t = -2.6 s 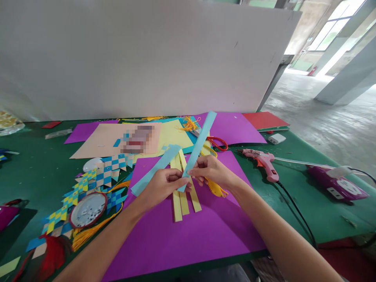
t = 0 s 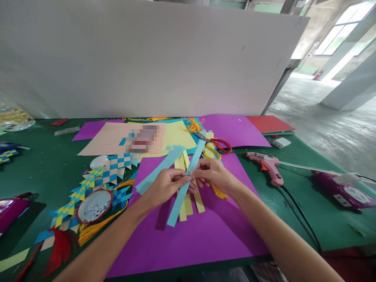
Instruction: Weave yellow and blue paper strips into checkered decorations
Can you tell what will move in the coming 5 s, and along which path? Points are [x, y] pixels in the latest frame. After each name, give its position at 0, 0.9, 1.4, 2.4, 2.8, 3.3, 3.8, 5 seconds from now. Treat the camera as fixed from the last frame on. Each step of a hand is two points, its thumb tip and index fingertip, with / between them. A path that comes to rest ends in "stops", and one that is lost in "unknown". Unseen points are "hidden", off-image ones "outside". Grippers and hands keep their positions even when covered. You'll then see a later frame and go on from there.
folded light blue paper strip: [187, 180] [184, 188] [179, 195] [182, 179] [184, 179] [184, 176] [184, 176] [157, 155]
left hand: [196, 179]/[193, 185] [195, 179]/[193, 185] [194, 183]/[189, 189] [185, 167]/[187, 169] [189, 170]/[186, 177] [186, 169]/[182, 176] [186, 170]/[181, 178] [162, 151]/[161, 157]
right hand: [190, 172]/[198, 177] [193, 170]/[203, 176] [195, 180]/[195, 183] [188, 176]/[191, 181] [188, 175]/[192, 180] [184, 182]/[195, 189] [183, 183]/[196, 188] [189, 193]/[192, 199]

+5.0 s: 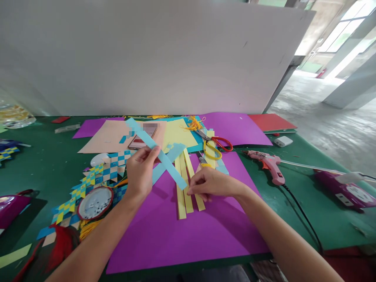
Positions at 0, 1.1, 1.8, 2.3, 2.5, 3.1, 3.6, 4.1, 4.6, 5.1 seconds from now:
folded light blue paper strip: [157, 153] [181, 172] [157, 153] [176, 166] [186, 159] [194, 159] [199, 171] [196, 162] [211, 148] [195, 176]
left hand: [162, 148]/[161, 155] [184, 164]/[180, 173] [157, 146]/[156, 152] [179, 160]/[175, 165] [185, 165]/[183, 170] [192, 179]/[185, 185] [196, 190]/[190, 196] [193, 182]/[186, 189] [197, 189]/[196, 197] [173, 163]/[170, 156]
right hand: [189, 191]/[193, 197] [188, 176]/[193, 178] [188, 182]/[190, 183] [183, 179]/[185, 181] [185, 174]/[191, 178] [193, 171]/[199, 174] [217, 150]/[223, 154] [217, 143]/[216, 150] [212, 149]/[219, 159] [194, 171]/[211, 176]

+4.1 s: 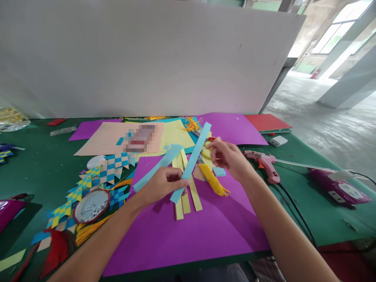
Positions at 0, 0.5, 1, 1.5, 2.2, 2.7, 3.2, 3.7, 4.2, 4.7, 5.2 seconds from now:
folded light blue paper strip: [192, 163] [206, 149] [192, 177] [193, 184] [194, 184] [197, 200] stops
light blue paper strip: [158, 166] [158, 166] [158, 166] [158, 166] [165, 161] [170, 163] [187, 160] [184, 182] [178, 186] [179, 196] [179, 199]
light blue paper strip: hidden hidden hidden hidden hidden [152, 185] [168, 168] stops
left hand: [190, 183]/[183, 190] [194, 189]/[193, 197] [170, 165]/[167, 158] [169, 166]/[168, 159] [167, 164]/[168, 160] [170, 156]/[168, 155] [184, 168]/[182, 172] [187, 172]/[190, 170] [186, 172]/[190, 177] [198, 183]/[193, 190] [195, 182]/[197, 189]
right hand: [213, 144]/[212, 151] [208, 150]/[215, 160] [191, 172]/[208, 177] [191, 168]/[206, 176] [191, 167]/[206, 175] [186, 164]/[192, 175] [190, 160]/[199, 172] [194, 156]/[200, 166] [190, 163]/[194, 173] [185, 164]/[191, 171] [188, 160]/[198, 170]

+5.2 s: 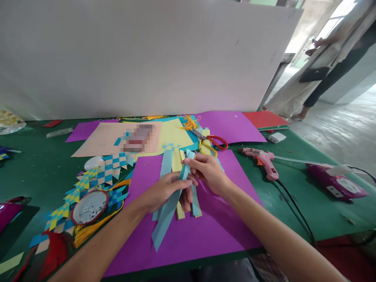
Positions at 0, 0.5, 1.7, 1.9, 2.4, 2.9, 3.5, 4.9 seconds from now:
light blue paper strip: [173, 198] [171, 201] [170, 205] [170, 204] [169, 205] [172, 202] [187, 190] [189, 191]
left hand: [192, 180]/[194, 188] [190, 171]/[192, 183] [192, 173]/[195, 180] [192, 173]/[196, 181] [191, 173]/[194, 184] [194, 176]/[195, 186] [197, 186]/[204, 200] [198, 190]/[209, 201]
right hand: [185, 159]/[195, 169] [183, 161]/[193, 172] [184, 162]/[190, 172] [184, 163]/[192, 174] [186, 161]/[192, 174] [188, 159]/[186, 165] [200, 148]/[199, 155] [203, 145]/[200, 149]

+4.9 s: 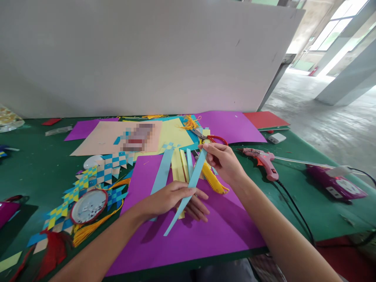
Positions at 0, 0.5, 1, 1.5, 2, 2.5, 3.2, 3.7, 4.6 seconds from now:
light blue paper strip: [189, 190] [186, 178] [188, 175] [187, 172] [191, 167] [191, 166] [195, 156] [202, 148] [197, 139]
left hand: [199, 190]/[209, 201] [193, 180]/[203, 188] [195, 182]/[203, 190] [193, 180]/[202, 187] [195, 182]/[205, 191] [195, 183]/[205, 192] [195, 184]/[207, 195] [197, 182]/[205, 189] [190, 170]/[190, 178]
right hand: [204, 145]/[201, 149] [189, 170]/[199, 177] [187, 169]/[200, 176] [185, 175]/[196, 179] [187, 172]/[199, 175] [188, 170]/[201, 174] [190, 170]/[204, 174] [194, 163]/[206, 168] [187, 169]/[193, 173]

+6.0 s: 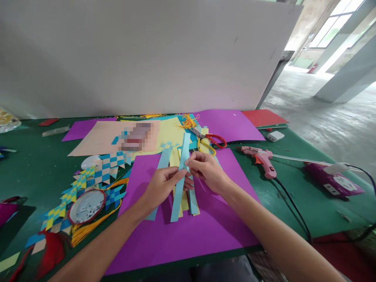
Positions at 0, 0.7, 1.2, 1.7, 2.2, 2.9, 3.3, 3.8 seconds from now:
light blue paper strip: [181, 176] [181, 179] [179, 185] [177, 196] [174, 193] [173, 196] [177, 188] [185, 171]
left hand: [190, 171]/[187, 181] [190, 173]/[193, 178] [189, 173]/[192, 179] [193, 178]/[194, 188] [190, 176]/[189, 183] [191, 179]/[192, 190] stops
right hand: [186, 162]/[194, 164] [182, 165]/[191, 173] [184, 164]/[195, 169] [203, 145]/[208, 150] [189, 172]/[193, 175] [211, 152]/[214, 152] [191, 169]/[198, 172] [189, 175]/[190, 177]

